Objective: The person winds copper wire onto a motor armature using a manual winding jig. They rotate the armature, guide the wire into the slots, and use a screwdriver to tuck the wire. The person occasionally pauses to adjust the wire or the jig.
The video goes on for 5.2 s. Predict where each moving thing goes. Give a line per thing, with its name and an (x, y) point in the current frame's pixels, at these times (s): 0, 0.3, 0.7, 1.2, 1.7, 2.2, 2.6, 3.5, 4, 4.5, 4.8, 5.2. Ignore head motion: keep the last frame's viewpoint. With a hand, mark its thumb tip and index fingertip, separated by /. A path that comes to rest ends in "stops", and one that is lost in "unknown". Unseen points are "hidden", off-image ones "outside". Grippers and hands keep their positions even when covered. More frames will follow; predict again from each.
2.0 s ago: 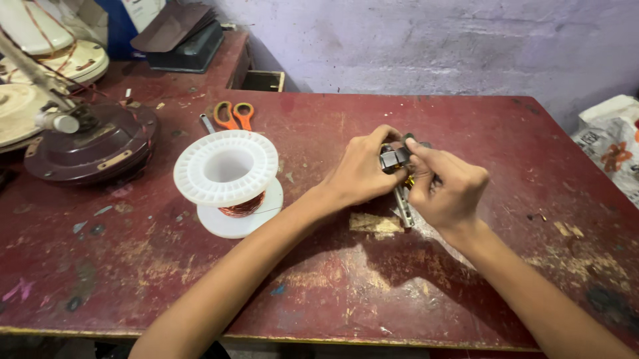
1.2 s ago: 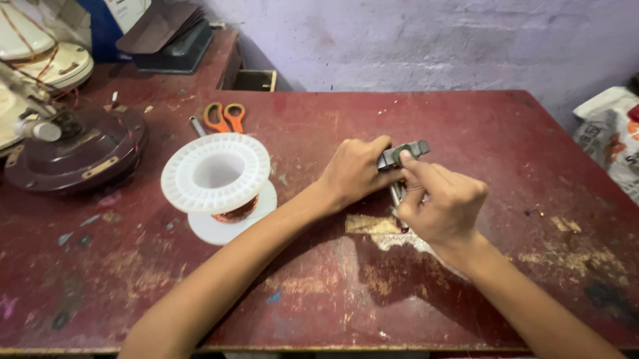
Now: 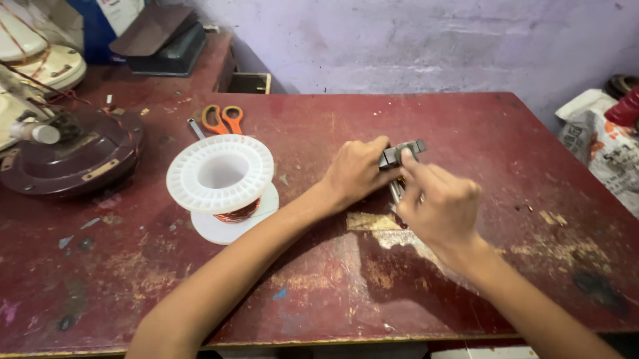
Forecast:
left hand: (404, 167)/(381, 156) (404, 164)/(384, 151) (403, 165)/(382, 153) (401, 160)/(381, 150) (399, 167)/(380, 153) (401, 166)/(379, 152) (403, 167)/(382, 154) (400, 164)/(399, 151) (399, 164)/(395, 154) (397, 167)/(389, 156) stops
right hand: (413, 164)/(402, 152) (409, 163)/(399, 148) (409, 158)/(397, 143) (412, 174)/(401, 158) (402, 163)/(392, 144) (415, 172)/(404, 153) (415, 155)/(409, 139) (413, 162)/(406, 147) (414, 160)/(408, 142) stops

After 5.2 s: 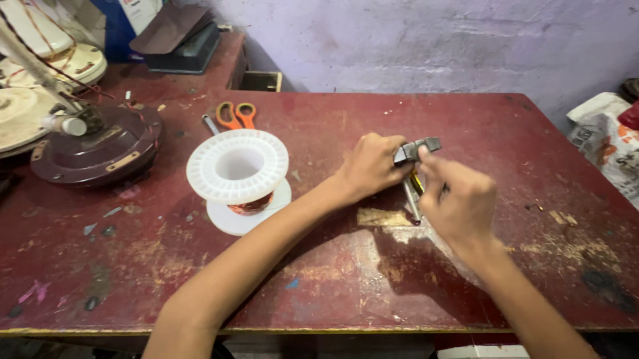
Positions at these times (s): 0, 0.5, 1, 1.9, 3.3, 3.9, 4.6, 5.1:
small dark strip of sandpaper: (421, 147) (417, 130) (419, 160) hidden (447, 150) (424, 135) (433, 144) (423, 134)
right hand: (426, 151)/(417, 138) (430, 154)/(424, 136) (434, 171)/(423, 155) (434, 181)/(416, 165) (455, 160)/(451, 150) (433, 155)/(428, 141) (434, 161)/(428, 149) (433, 158)/(426, 143)

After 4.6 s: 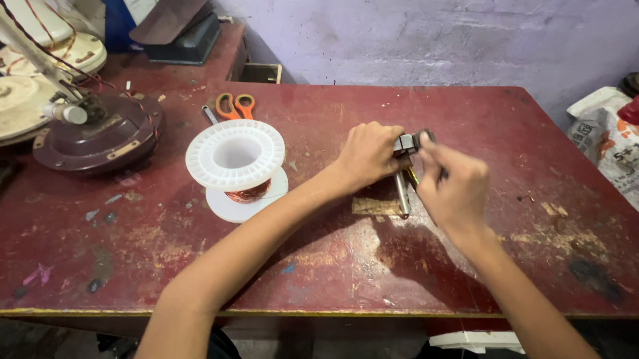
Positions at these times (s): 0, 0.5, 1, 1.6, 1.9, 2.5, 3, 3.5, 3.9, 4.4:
round slotted metal motor armature with shaft: (405, 145) (403, 143) (410, 143) (389, 125) (378, 121) (391, 148) (399, 172) (402, 179) (388, 191) (394, 204)
small dark strip of sandpaper: (426, 136) (416, 125) (417, 140) (457, 153) (475, 158) (475, 158) (475, 158) (475, 158) (475, 158) hidden
left hand: (410, 157)/(392, 146) (409, 157)/(393, 142) (409, 156)/(394, 144) (390, 128)/(383, 115) (382, 121)/(374, 111) (380, 126)/(384, 138) (376, 125)/(377, 135) (376, 164)/(350, 166) (371, 150)/(355, 153) (433, 185)/(400, 171)
right hand: (426, 151)/(420, 139) (424, 148)/(417, 133) (420, 161)/(411, 153) (444, 154)/(449, 138) (400, 112)/(395, 123) (417, 117)/(406, 132) (412, 134)/(404, 143) (421, 150)/(426, 157) (412, 164)/(418, 169) (427, 187)/(439, 199)

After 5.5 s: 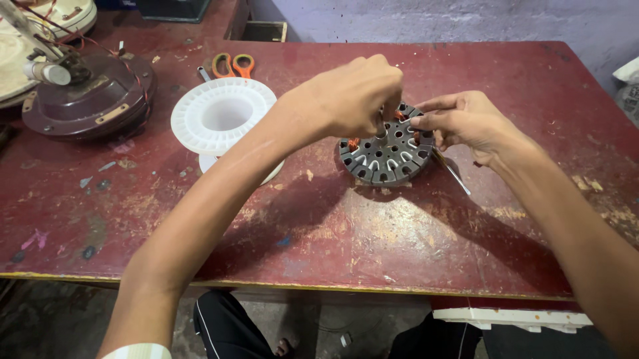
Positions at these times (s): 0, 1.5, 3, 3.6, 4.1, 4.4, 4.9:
round slotted metal motor armature with shaft: (386, 148) (414, 137) (387, 129) (397, 131) stops
left hand: (369, 123)/(381, 117) (393, 160)/(385, 109) (354, 147)/(338, 119) (338, 113)/(332, 120) (337, 104)/(303, 115) (374, 184)/(353, 183) (383, 174)/(358, 186)
right hand: (420, 124)/(419, 113) (452, 134)/(421, 108) (415, 144)/(411, 112) (427, 140)/(420, 115) (423, 139)/(420, 119) stops

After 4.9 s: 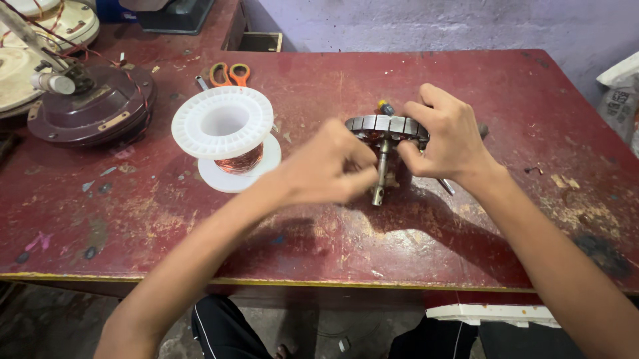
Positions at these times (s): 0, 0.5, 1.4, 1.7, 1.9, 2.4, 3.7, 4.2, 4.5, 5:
round slotted metal motor armature with shaft: (386, 130) (384, 130) (384, 132) (385, 132) (384, 132) (387, 132) (380, 136) stops
thin copper wire strand: (371, 169) (349, 160) (392, 194) (395, 183) (397, 181) (386, 170) (372, 158) (390, 157) (380, 156) (387, 151)
left hand: (370, 171)/(347, 183) (323, 118)/(325, 111) (385, 226)/(381, 227) (373, 243)/(380, 242) (388, 251)/(397, 249) (375, 140)/(382, 109) (348, 148)/(368, 121) (356, 145)/(367, 121) (355, 147)/(367, 122) (349, 153)/(368, 121)
right hand: (407, 142)/(406, 121) (408, 139)/(413, 123) (409, 146)/(392, 116) (412, 144)/(393, 119) (411, 143)/(393, 119) (390, 145)/(388, 108) (369, 152)/(382, 149) (387, 152)/(409, 161) (374, 157)/(401, 171) (368, 149)/(376, 145)

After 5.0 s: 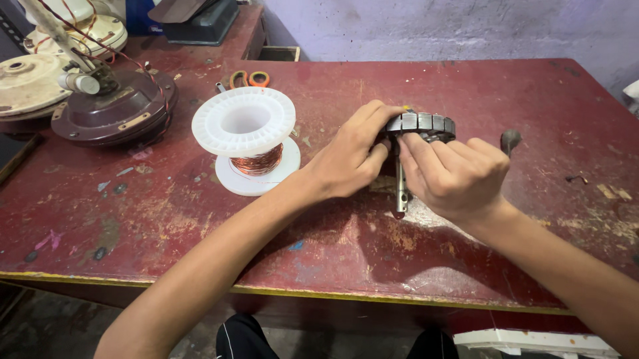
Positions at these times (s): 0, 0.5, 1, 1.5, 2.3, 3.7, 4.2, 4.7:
round slotted metal motor armature with shaft: (416, 128) (410, 129) (403, 129) (409, 135) (397, 133) (414, 128) stops
thin copper wire strand: (425, 143) (435, 136) (416, 142) (420, 89) (404, 106) (410, 146) (418, 149) (429, 196)
left hand: (381, 146)/(403, 109) (380, 143)/(402, 113) (394, 143)/(398, 116) (401, 148)/(398, 118) (393, 146)/(394, 117) (383, 141)/(391, 118) (384, 141)/(388, 120) (377, 140)/(387, 122)
right hand: (403, 141)/(412, 136) (441, 122)/(448, 125) (427, 114)/(436, 113) (433, 64)/(432, 66) (413, 90)/(409, 106) (416, 150)/(430, 159) (424, 154)/(433, 156) (433, 234)/(435, 231)

